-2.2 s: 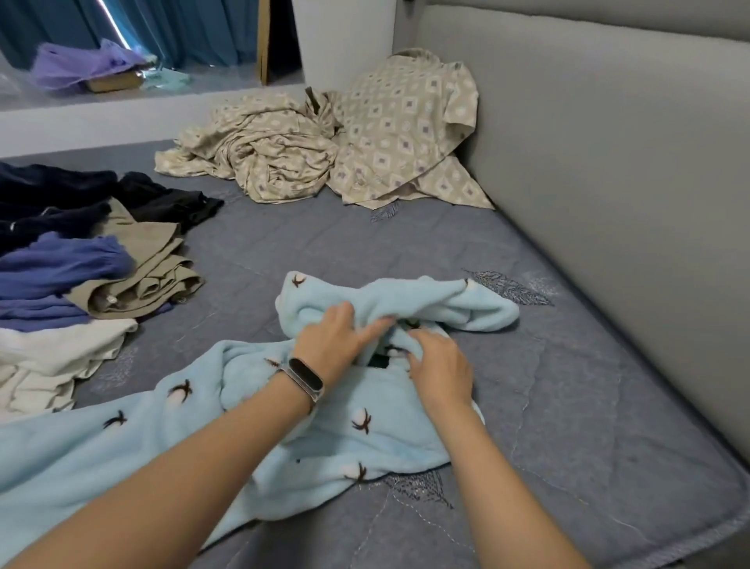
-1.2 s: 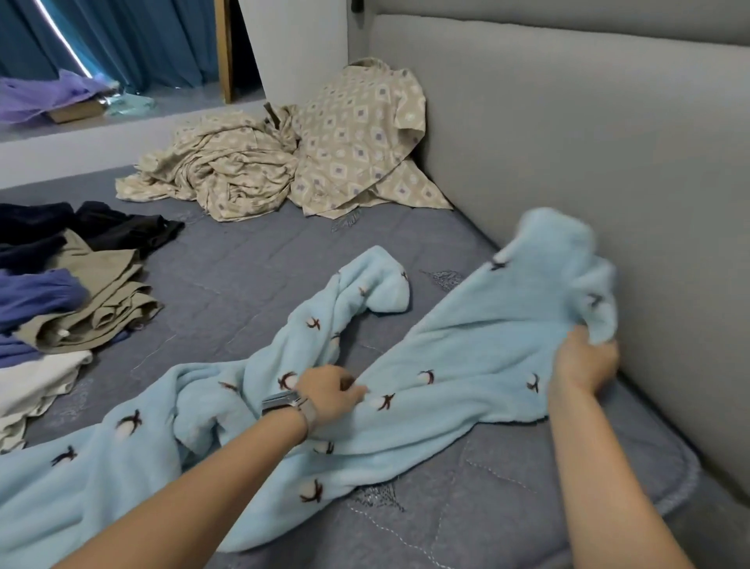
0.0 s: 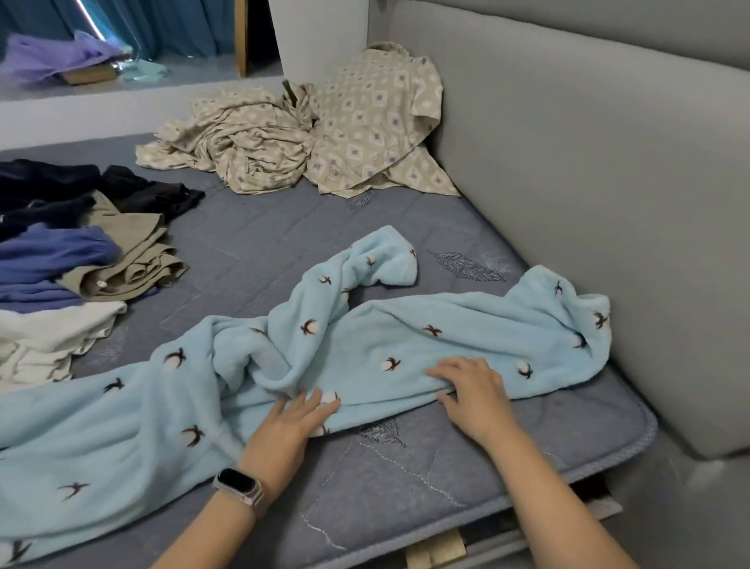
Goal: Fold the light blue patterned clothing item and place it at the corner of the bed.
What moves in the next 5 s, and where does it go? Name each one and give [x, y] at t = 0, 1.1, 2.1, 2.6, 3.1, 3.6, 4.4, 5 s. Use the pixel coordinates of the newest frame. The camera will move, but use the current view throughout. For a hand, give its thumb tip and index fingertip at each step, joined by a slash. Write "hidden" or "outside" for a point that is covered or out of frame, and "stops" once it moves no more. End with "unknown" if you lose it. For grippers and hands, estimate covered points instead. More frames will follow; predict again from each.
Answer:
light blue patterned fleece pants: [275, 375] [251, 398] [273, 382] [295, 386] [332, 375] [335, 380] [326, 379] [200, 407]
left hand: [272, 465]/[326, 410] [237, 341]/[232, 340] [254, 421]/[294, 365] [295, 420]/[289, 435] [382, 384]/[374, 363] [384, 379]/[373, 356] [382, 383]/[374, 361] [183, 328]/[259, 332]
right hand: [439, 390]/[426, 363] [270, 309]/[280, 324] [435, 298]/[434, 294] [449, 330]/[450, 278] [572, 310]/[580, 316] [553, 303]/[561, 310] [578, 314]/[572, 321] [252, 357]/[221, 317]

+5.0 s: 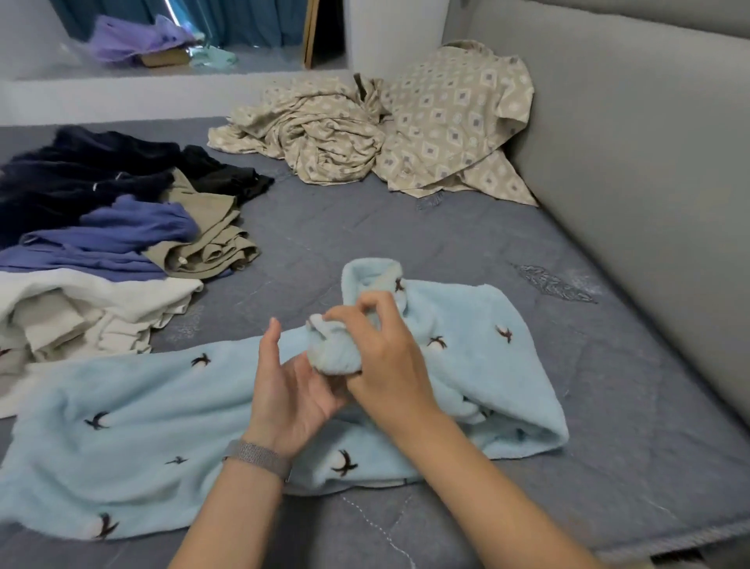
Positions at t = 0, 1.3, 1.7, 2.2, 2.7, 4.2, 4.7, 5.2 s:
light blue patterned fleece pants: [299, 405] [267, 409] [278, 416] [269, 418] [289, 413] [279, 414] [315, 408] [298, 418]
left hand: [287, 318]/[353, 331] [255, 476]/[299, 407] [219, 490]/[262, 421] [222, 462]/[264, 435] [110, 452]/[64, 486] [289, 329]/[252, 277] [363, 389]/[361, 347] [355, 396]/[332, 397]
right hand: [355, 358]/[331, 312] [357, 379]/[334, 332] [286, 447]/[295, 398] [301, 403]/[308, 358] [254, 506]/[233, 415] [338, 413]/[338, 379] unknown

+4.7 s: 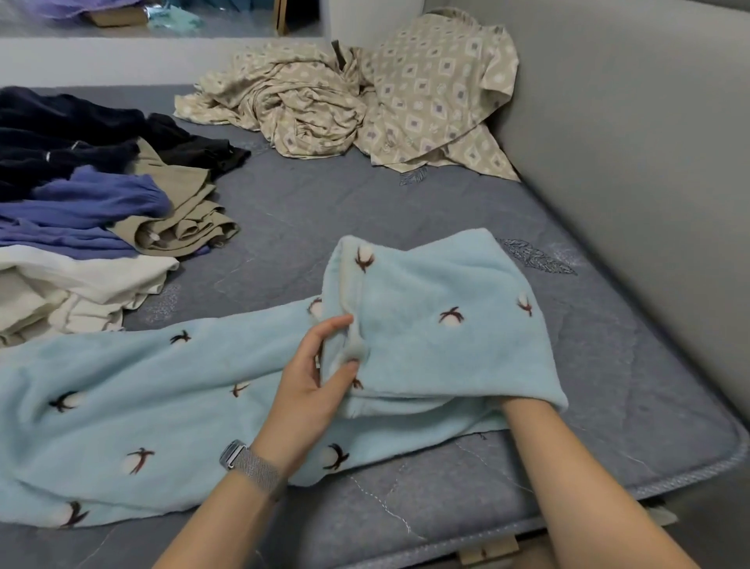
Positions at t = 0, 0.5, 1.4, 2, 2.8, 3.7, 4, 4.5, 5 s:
light blue patterned fleece pants: [311, 381] [291, 394] [278, 393] [277, 395] [296, 395] [341, 365] [399, 361] [395, 363] [404, 361]
left hand: [359, 361]/[357, 318] [350, 370]/[326, 371] [346, 410]/[346, 398] [273, 388]/[285, 365] [110, 416]/[17, 402] [300, 278]/[299, 249] [477, 404]/[460, 368] [302, 342]/[264, 312] [334, 268]/[325, 277]

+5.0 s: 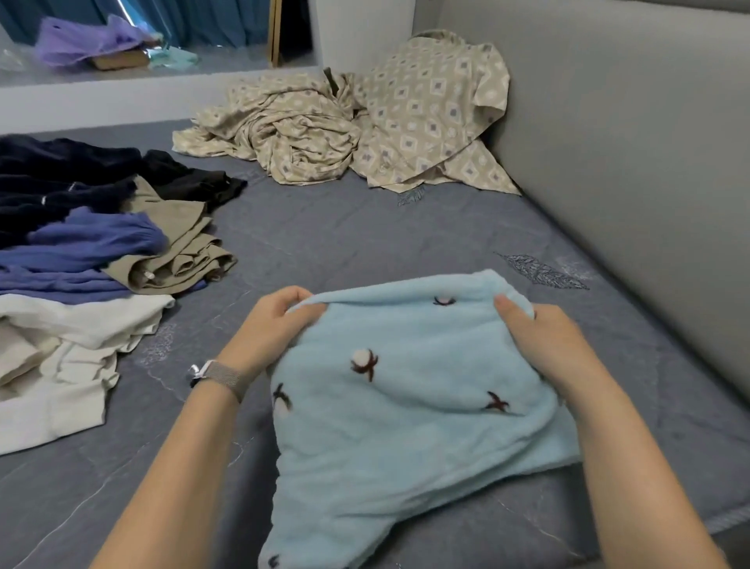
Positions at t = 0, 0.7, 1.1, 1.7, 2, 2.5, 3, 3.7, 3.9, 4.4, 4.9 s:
light blue patterned fleece pants: [410, 399] [422, 401] [421, 410] [418, 412] [412, 434] [142, 417] hidden hidden hidden hidden outside
left hand: [331, 303]/[323, 311] [429, 397]/[404, 338] [428, 420]/[384, 357] [364, 395]/[306, 375] [328, 420]/[338, 422] outside/[39, 440] unknown
right hand: [496, 297]/[495, 327] [495, 318]/[517, 327] [402, 347]/[401, 300] [476, 345]/[505, 339] [516, 393]/[490, 400] [233, 327]/[258, 349] unknown

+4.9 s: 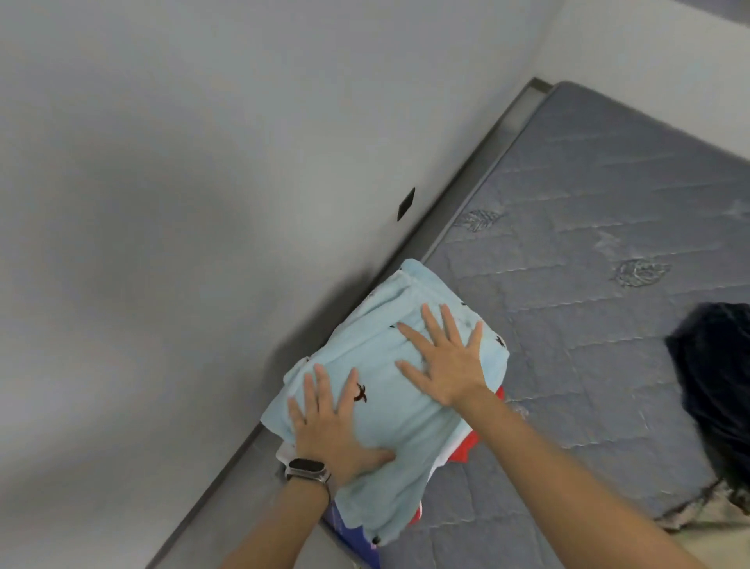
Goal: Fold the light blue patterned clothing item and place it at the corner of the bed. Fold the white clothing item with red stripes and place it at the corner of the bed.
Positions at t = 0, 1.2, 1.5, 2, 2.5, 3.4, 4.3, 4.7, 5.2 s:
light blue patterned fleece pants: [393, 393] [378, 385] stops
left hand: [402, 449]/[351, 370] [445, 452]/[426, 398] [604, 553]/[608, 520] outside outside unknown
right hand: [397, 357]/[400, 318] [494, 390]/[506, 352] outside outside outside unknown

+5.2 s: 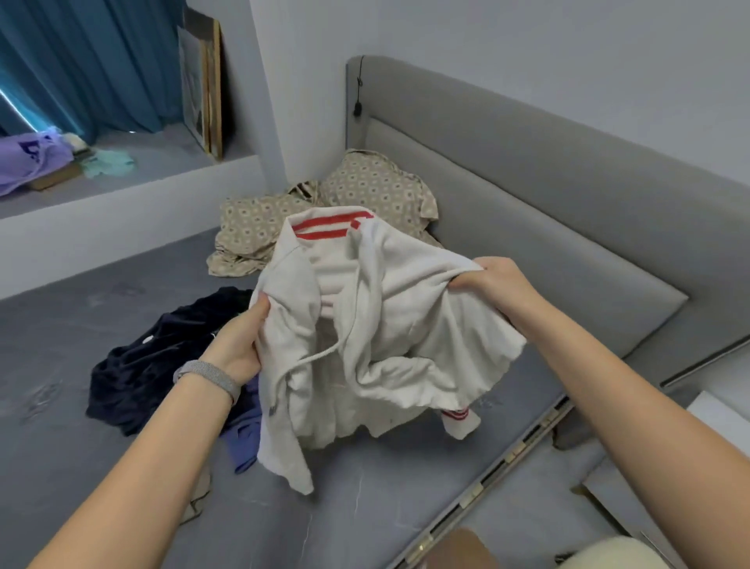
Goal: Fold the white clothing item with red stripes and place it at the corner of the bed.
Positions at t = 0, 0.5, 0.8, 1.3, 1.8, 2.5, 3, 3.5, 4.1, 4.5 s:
white hoodie with red stripes: [369, 340] [389, 315] [421, 359] [409, 416] [406, 412] [438, 416] [473, 426] [486, 420] [475, 436] [445, 388]
left hand: [272, 285]/[292, 293] [329, 256]/[333, 276] [369, 345]/[373, 362] [386, 417]/[382, 426] [388, 416]/[385, 425] [437, 439]/[397, 422] [472, 435]/[482, 411] [543, 425]/[563, 441] [450, 463]/[460, 445] [404, 385]/[400, 361]
right hand: [449, 279]/[460, 288] [465, 247]/[460, 249] [456, 291]/[456, 293] [426, 365]/[437, 372] [431, 372]/[439, 375] [477, 375]/[474, 379] [545, 381]/[559, 389] [615, 326]/[599, 311] [592, 341]/[590, 335] [529, 293]/[517, 283]

